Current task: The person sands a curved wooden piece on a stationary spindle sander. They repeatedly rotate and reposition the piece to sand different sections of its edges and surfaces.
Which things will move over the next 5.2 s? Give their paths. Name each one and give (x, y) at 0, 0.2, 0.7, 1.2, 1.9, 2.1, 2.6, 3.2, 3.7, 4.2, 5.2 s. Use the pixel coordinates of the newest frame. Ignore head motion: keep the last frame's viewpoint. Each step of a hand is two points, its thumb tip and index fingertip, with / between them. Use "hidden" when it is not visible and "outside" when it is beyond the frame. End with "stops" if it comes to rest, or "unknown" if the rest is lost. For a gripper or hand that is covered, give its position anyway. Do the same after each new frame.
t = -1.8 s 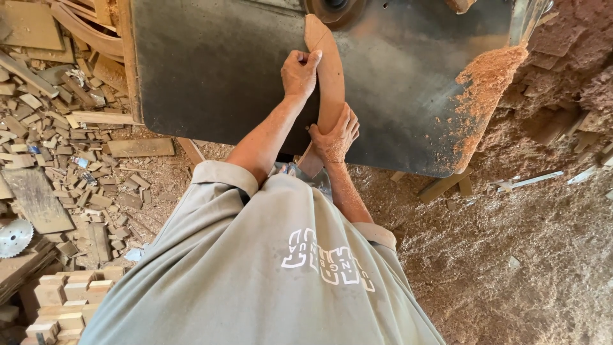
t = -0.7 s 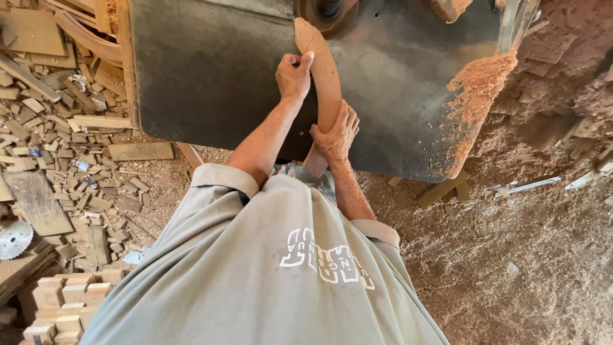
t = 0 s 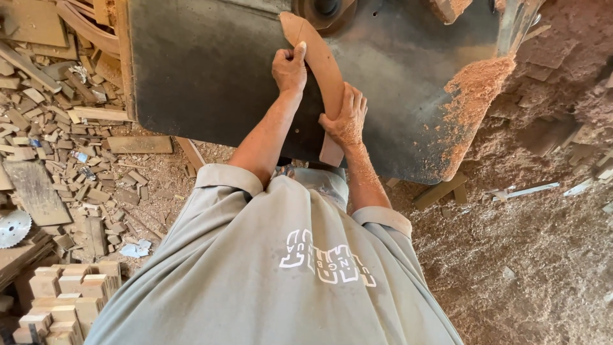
curved wooden piece: (329, 82) (332, 79) (333, 72) (326, 59) (310, 42) (304, 40) (294, 34) (283, 33) (263, 36) (224, 58) (315, 133)
left hand: (301, 43)/(297, 59) (300, 42)/(297, 59) (295, 39)/(293, 58) (282, 33)/(283, 53) (259, 28)/(264, 49) (252, 29)/(254, 49) (242, 34)/(197, 27) (242, 56)/(206, 29) (218, 73)/(190, 51) (214, 102)/(176, 93) (272, 110)/(260, 106)
right hand: (323, 115)/(344, 83) (327, 112)/(347, 78) (334, 113)/(346, 101) (333, 100)/(344, 87) (334, 78)/(335, 62) (331, 73)/(331, 54) (324, 65)/(318, 42) (313, 51)/(303, 33) (294, 47)/(279, 31) (266, 57)/(243, 42) (353, 125)/(359, 109)

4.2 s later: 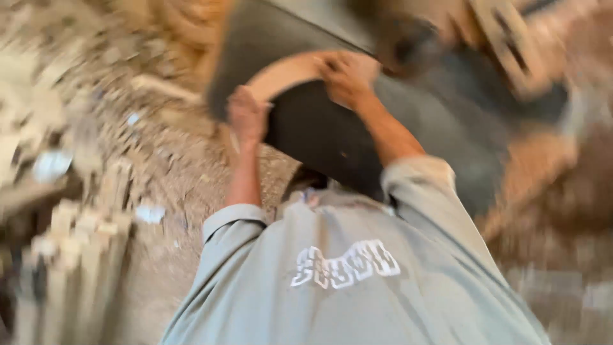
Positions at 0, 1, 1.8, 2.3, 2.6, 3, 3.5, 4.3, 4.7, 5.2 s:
curved wooden piece: (292, 69) (353, 159) (403, 152) (421, 127) (419, 122) (418, 116) (415, 112) (411, 102) (411, 98) (407, 92)
left hand: (268, 104)/(239, 87) (321, 128)/(310, 120) (365, 131)/(356, 132) (382, 104)/(378, 109) (381, 97)/(376, 101) (380, 91)/(375, 95) (380, 85)/(374, 90) (373, 77)/(368, 82) (371, 71)/(366, 77) (366, 63)/(361, 70)
right hand: (331, 79)/(315, 60) (390, 162)/(400, 149) (432, 178)/(451, 150) (445, 151)/(474, 130) (445, 144)/(473, 124) (444, 139)/(472, 120) (445, 134)/(471, 117) (443, 124)/(470, 102) (448, 122)/(461, 107) (440, 115)/(447, 101)

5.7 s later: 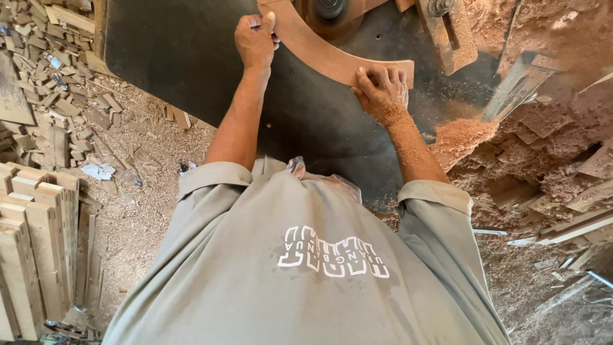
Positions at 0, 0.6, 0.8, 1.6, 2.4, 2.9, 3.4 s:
curved wooden piece: (318, 56) (296, 35) (288, 28) outside outside outside outside
left hand: (270, 13)/(267, 20) outside outside outside outside outside outside
right hand: (354, 85)/(360, 72) (330, 72)/(337, 57) (321, 66)/(329, 53) (290, 48)/(299, 33) (266, 27)/(278, 14) (257, 26)/(269, 11) (235, 38)/(245, 28)

